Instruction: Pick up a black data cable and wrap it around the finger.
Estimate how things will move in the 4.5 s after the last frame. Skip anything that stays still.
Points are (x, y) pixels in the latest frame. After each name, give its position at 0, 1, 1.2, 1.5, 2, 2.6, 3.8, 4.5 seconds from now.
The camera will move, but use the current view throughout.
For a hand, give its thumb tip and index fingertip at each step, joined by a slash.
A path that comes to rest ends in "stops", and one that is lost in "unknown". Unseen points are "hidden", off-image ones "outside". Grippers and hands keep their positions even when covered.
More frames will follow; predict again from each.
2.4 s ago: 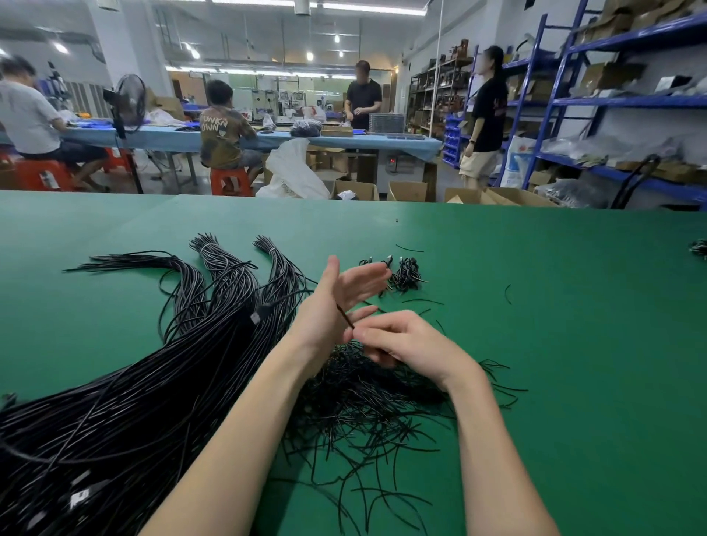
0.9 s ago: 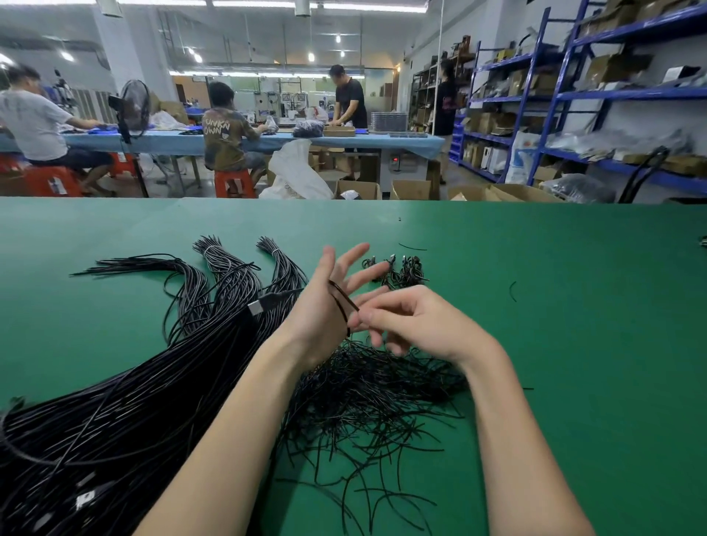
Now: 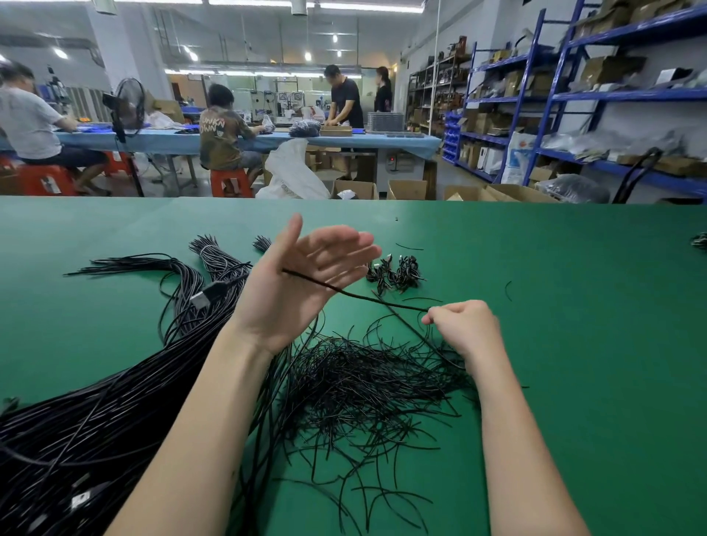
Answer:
black USB data cable: (351, 294) (339, 314) (335, 317) (339, 312) (340, 339) (334, 298) (354, 316) (353, 318)
left hand: (306, 216)/(359, 235) (328, 250)/(381, 257) (342, 256)/(401, 276) (340, 249)/(398, 276) (380, 295)/(408, 348) (332, 256)/(365, 253) (362, 282)/(376, 295) (376, 295)/(384, 290)
right hand: (430, 316)/(420, 318) (352, 338)/(346, 352) (348, 344)/(365, 371) (362, 336)/(379, 362) (375, 327)/(382, 338) (346, 316)/(354, 347) (377, 308)/(373, 306) (367, 335)/(365, 324)

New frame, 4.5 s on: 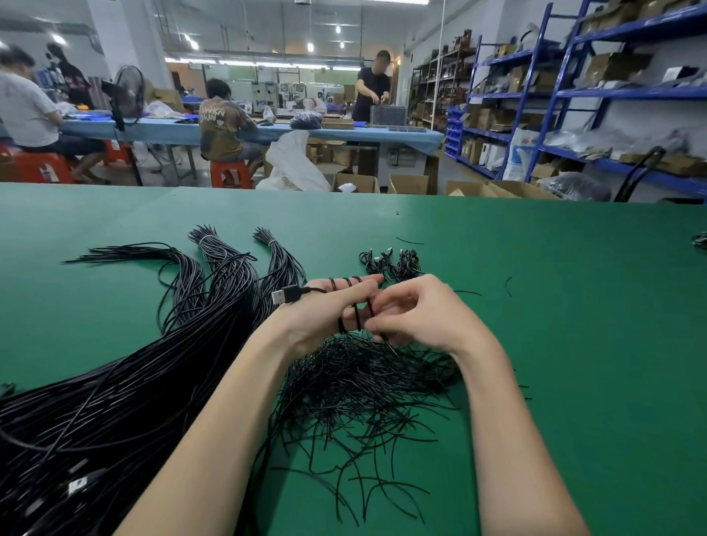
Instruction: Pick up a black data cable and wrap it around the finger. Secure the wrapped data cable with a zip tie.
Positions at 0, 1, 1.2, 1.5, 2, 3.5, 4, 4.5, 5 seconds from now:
black USB data cable: (353, 309) (367, 347) (373, 301) (387, 315) (380, 318) (385, 308) (390, 318) (388, 323) (351, 298)
left hand: (377, 287)/(384, 283) (391, 333)/(414, 349) (399, 317)/(401, 337) (399, 298)/(386, 318) (395, 283)/(383, 309) (403, 305)/(411, 303) (405, 308)/(417, 318) (402, 304)/(416, 317) (358, 271)/(377, 280)
right hand: (367, 326)/(366, 316) (332, 310)/(334, 306) (362, 273)/(368, 288) (376, 278)/(369, 293) (378, 273)/(371, 298) (383, 262)/(386, 284) (383, 264)/(383, 287) (375, 283)/(380, 289) (359, 313)/(374, 331)

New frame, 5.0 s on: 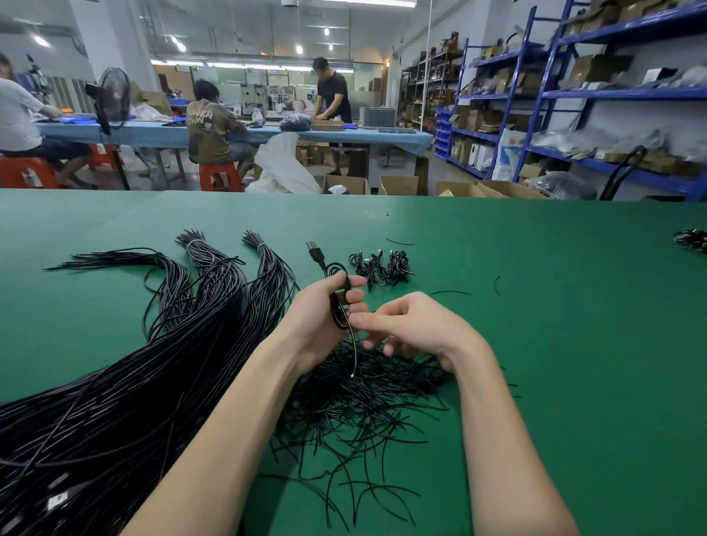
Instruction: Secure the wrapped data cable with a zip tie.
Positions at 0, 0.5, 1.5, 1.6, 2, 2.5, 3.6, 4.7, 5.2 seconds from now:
black USB data cable: (339, 301) (363, 290) (356, 282) (365, 288) (371, 305) (381, 308) (366, 296) (340, 285) (343, 283)
left hand: (346, 273)/(365, 282) (374, 275)/(371, 303) (366, 277)/(365, 304) (378, 286)/(373, 314) (370, 294)/(375, 302) (390, 296)/(382, 309) (367, 303)/(369, 301) (345, 287)/(347, 287) (345, 287)/(346, 288)
right hand: (347, 316)/(363, 333) (366, 270)/(363, 273) (364, 275)/(366, 274) (356, 269)/(364, 289) (372, 273)/(389, 302) (388, 274)/(399, 296) (380, 291)/(382, 291) (399, 348)/(394, 357) (398, 307)/(396, 309)

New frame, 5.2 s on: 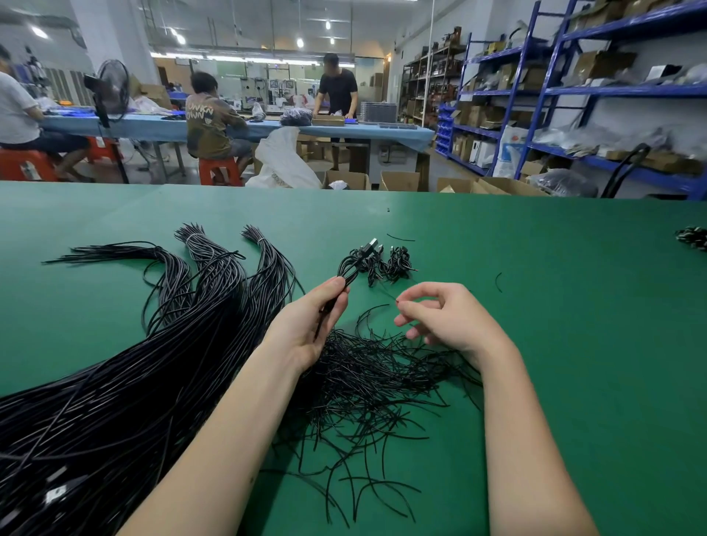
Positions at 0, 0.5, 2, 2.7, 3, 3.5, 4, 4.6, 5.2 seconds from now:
black USB data cable: (345, 279) (364, 282) (367, 287) (372, 313) (368, 300) (356, 296) (355, 286) (362, 287) (374, 295)
thin black twist tie: (390, 296) (360, 281) (372, 294) (366, 302) (367, 291) (362, 289) (358, 282) (362, 283) (378, 289)
left hand: (347, 283)/(347, 283) (359, 287)/(361, 281) (363, 282)/(365, 286) (368, 311)/(361, 316) (370, 291)/(365, 294) (360, 285)/(361, 288) (356, 284)/(360, 287) (366, 289)/(370, 291) (358, 298)/(374, 289)
right hand: (399, 304)/(397, 305) (369, 290)/(365, 292) (374, 302)/(365, 306) (363, 296)/(366, 304) (369, 297)/(364, 297) (359, 294)/(357, 292) (363, 285)/(362, 281) (364, 284)/(367, 281) (377, 291)/(379, 293)

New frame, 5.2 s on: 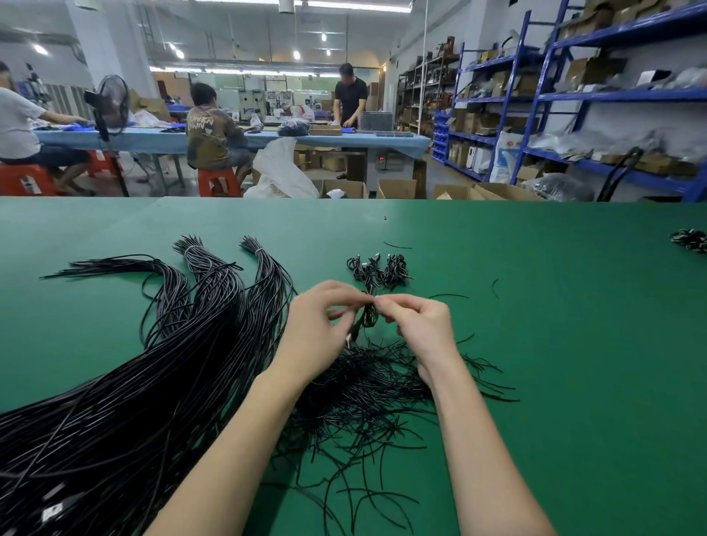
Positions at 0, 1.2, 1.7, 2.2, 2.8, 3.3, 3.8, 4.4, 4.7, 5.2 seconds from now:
black USB data cable: (370, 304) (356, 310) (362, 313) (358, 313) (365, 314) (356, 309) (357, 310) (347, 316) (355, 311) (353, 313)
thin black twist tie: (373, 298) (359, 309) (366, 314) (361, 314) (370, 313) (361, 308) (361, 315) (351, 318) (361, 318) (360, 309)
left hand: (354, 307)/(370, 298) (358, 313)/(359, 308) (364, 319)/(364, 308) (360, 317)/(361, 310) (367, 320)/(367, 302) (361, 312)/(359, 303) (360, 315)/(360, 304) (353, 316)/(351, 310) (357, 318)/(354, 307) (357, 311)/(359, 311)
right hand: (373, 300)/(374, 302) (364, 311)/(364, 310) (371, 311)/(370, 314) (363, 326)/(366, 315) (372, 311)/(369, 317) (365, 313)/(367, 299) (366, 316)/(365, 319) (355, 319)/(358, 321) (362, 320)/(363, 326) (365, 317)/(365, 301)

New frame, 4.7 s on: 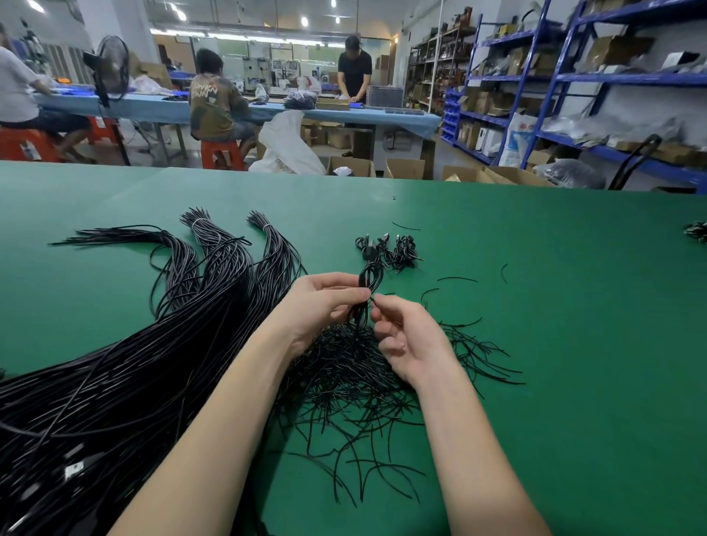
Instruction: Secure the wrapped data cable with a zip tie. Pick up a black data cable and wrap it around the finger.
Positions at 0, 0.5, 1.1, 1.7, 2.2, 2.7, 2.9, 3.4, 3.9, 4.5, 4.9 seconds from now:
black USB data cable: (367, 291) (366, 292) (373, 295) (364, 291) (364, 287) (376, 278) (381, 241) (383, 254) stops
black USB data cable: hidden hidden hidden hidden hidden hidden hidden hidden (304, 276) (313, 298) (319, 297)
left hand: (369, 297)/(366, 286) (370, 291)/(371, 291) (376, 299)/(376, 289) (369, 296)/(368, 285) (368, 282)/(365, 275) (357, 274)/(362, 264) (350, 275)/(357, 270) (353, 281)/(361, 281) (325, 296)/(325, 300) (299, 307)/(298, 308) (313, 269)/(306, 267)
right hand: (373, 300)/(375, 305) (379, 296)/(380, 281) (377, 304)/(375, 310) (408, 303)/(410, 310) (374, 291)/(369, 289) (365, 292)/(374, 281) (375, 251)/(385, 243) (390, 271)/(394, 260) (360, 303)/(351, 307) (343, 308)/(337, 312) (313, 308)/(318, 304)

